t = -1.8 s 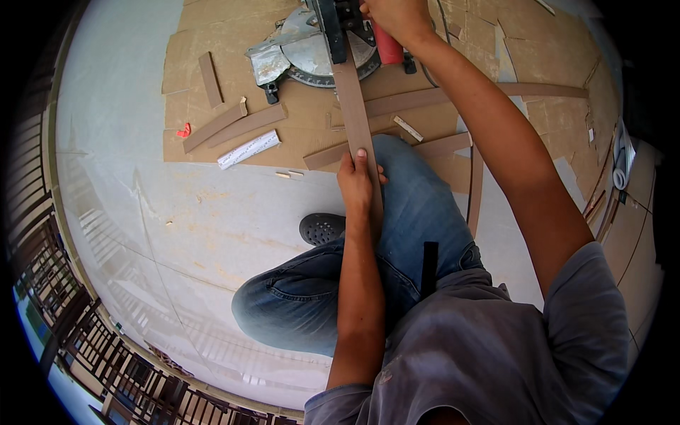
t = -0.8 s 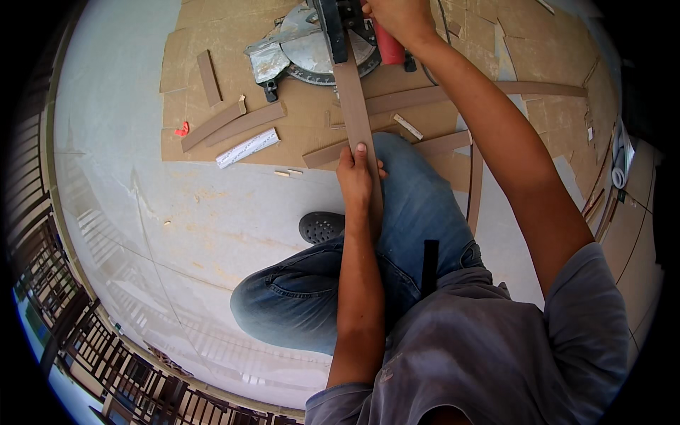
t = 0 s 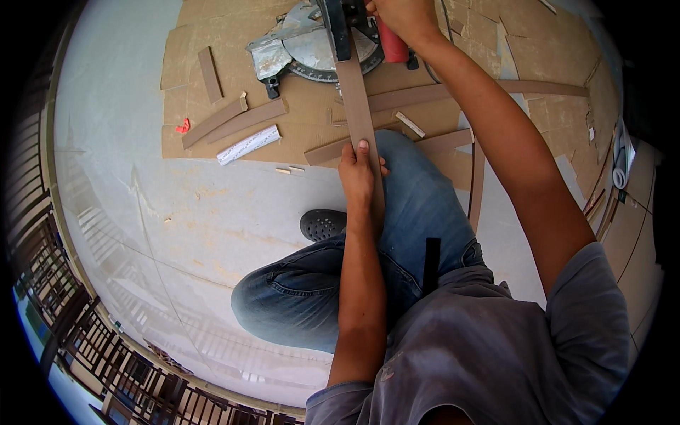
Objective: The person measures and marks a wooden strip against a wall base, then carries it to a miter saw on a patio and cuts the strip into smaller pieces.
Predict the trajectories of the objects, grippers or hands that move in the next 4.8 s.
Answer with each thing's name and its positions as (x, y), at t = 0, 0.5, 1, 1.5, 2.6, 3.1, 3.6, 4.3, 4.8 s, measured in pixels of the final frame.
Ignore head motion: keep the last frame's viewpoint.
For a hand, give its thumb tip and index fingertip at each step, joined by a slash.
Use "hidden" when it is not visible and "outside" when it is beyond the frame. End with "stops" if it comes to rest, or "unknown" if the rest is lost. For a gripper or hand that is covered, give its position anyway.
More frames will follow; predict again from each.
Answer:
long brown wooden strip: (359, 121) (360, 120) (358, 120) (359, 122) (358, 123) (352, 129) (367, 153) (350, 156) (492, 159)
red and silver miter saw: (327, 32) (328, 33) (328, 33) (329, 34) (327, 35) (329, 29) (330, 30) (336, 10) (336, 10)
left hand: (363, 139)/(369, 148) (362, 137)/(369, 146) (360, 139)/(368, 147) (360, 138)/(368, 148) (361, 139)/(368, 146) (358, 171)/(362, 182) (370, 210)/(366, 219) (364, 232)/(369, 225) (422, 243)/(413, 232)

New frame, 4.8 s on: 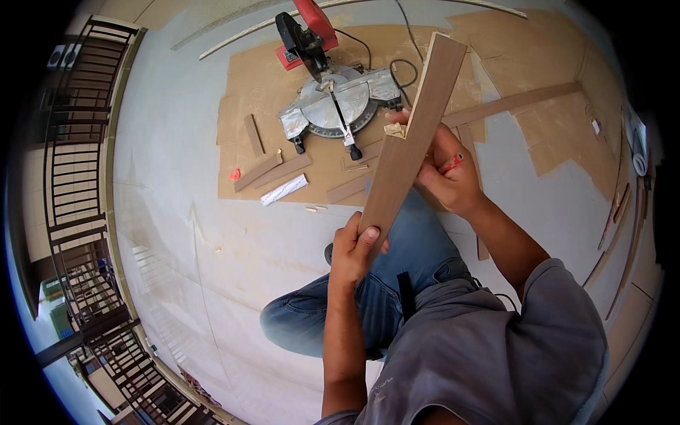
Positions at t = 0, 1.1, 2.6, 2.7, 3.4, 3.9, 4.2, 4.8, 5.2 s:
long brown wooden strip: (405, 155) (492, 154) (397, 92) (391, 90) (371, 80) stops
red and silver miter saw: (330, 83) (330, 83) (330, 83) (330, 83) (330, 83) (328, 86) (326, 86) (315, 92) (314, 91)
left hand: (374, 227)/(379, 228) (443, 216)/(449, 220) (330, 231)/(327, 234) (327, 232)/(324, 235) (340, 196)/(338, 202) (360, 157)/(352, 153) (381, 145)/(370, 145) (399, 121)/(389, 129) (318, 148)/(325, 152)
right hand: (413, 160)/(403, 117) (469, 238)/(476, 213) (408, 90)/(392, 86) (403, 87)/(388, 84) (383, 77)/(372, 71) (386, 74)/(382, 72) (387, 74)/(383, 73) (382, 78)/(381, 75) (381, 78)/(381, 74)

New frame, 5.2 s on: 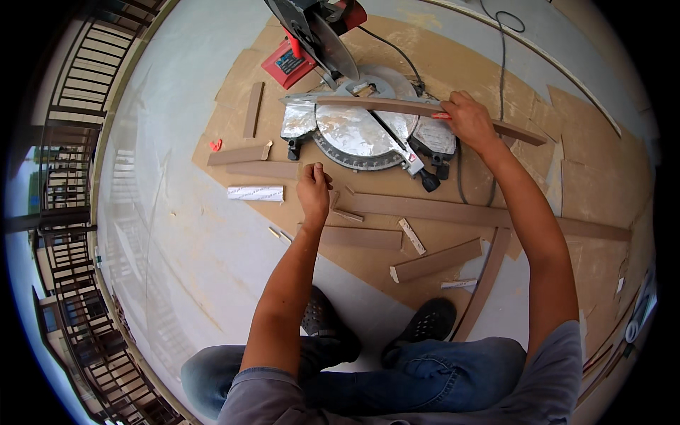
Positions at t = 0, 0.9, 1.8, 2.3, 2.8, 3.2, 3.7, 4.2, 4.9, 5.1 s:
long brown wooden strip: (433, 110) (439, 113) (436, 114) (429, 110) (431, 109) (432, 110) (433, 109) (439, 110) (442, 113) (447, 116)
red and silver miter saw: (351, 87) (352, 81) (344, 85) (365, 93) (369, 95) (370, 98) (372, 101) (378, 99) (383, 101) (399, 103)
right hand: (445, 115)/(448, 109) (449, 116)/(444, 110) (437, 116)/(435, 110) (440, 115)/(438, 108) (435, 114)/(437, 106) (435, 113)/(436, 105) (436, 114)/(437, 104) (437, 113)/(436, 105) (430, 114)/(427, 107) (429, 114)/(427, 106)

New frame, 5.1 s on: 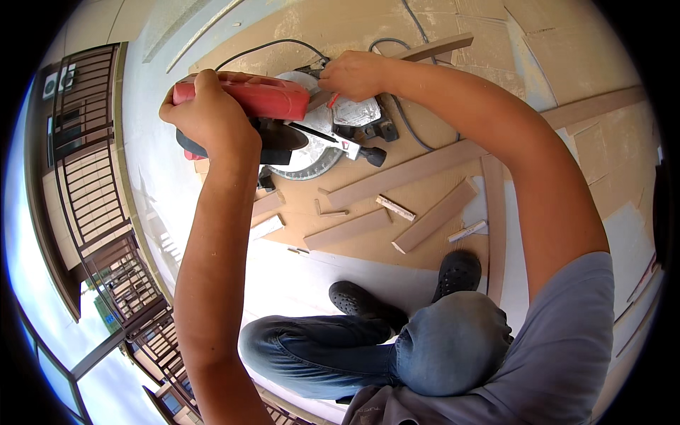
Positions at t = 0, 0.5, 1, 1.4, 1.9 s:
long brown wooden strip: (359, 79) (358, 71) (379, 71) (488, 90) (555, 166)
red and silver miter saw: (282, 125) (296, 123) (257, 126) (260, 119) (272, 110)
left hand: (213, 70)/(187, 81) (262, 76)/(226, 83) (142, 72)/(148, 75) (116, 76)/(125, 86) (244, 177)/(243, 176)
right hand: (340, 90)/(333, 84) (335, 95)/(330, 86) (357, 81)/(351, 78) (488, 93)/(480, 86) (560, 160)/(560, 146)

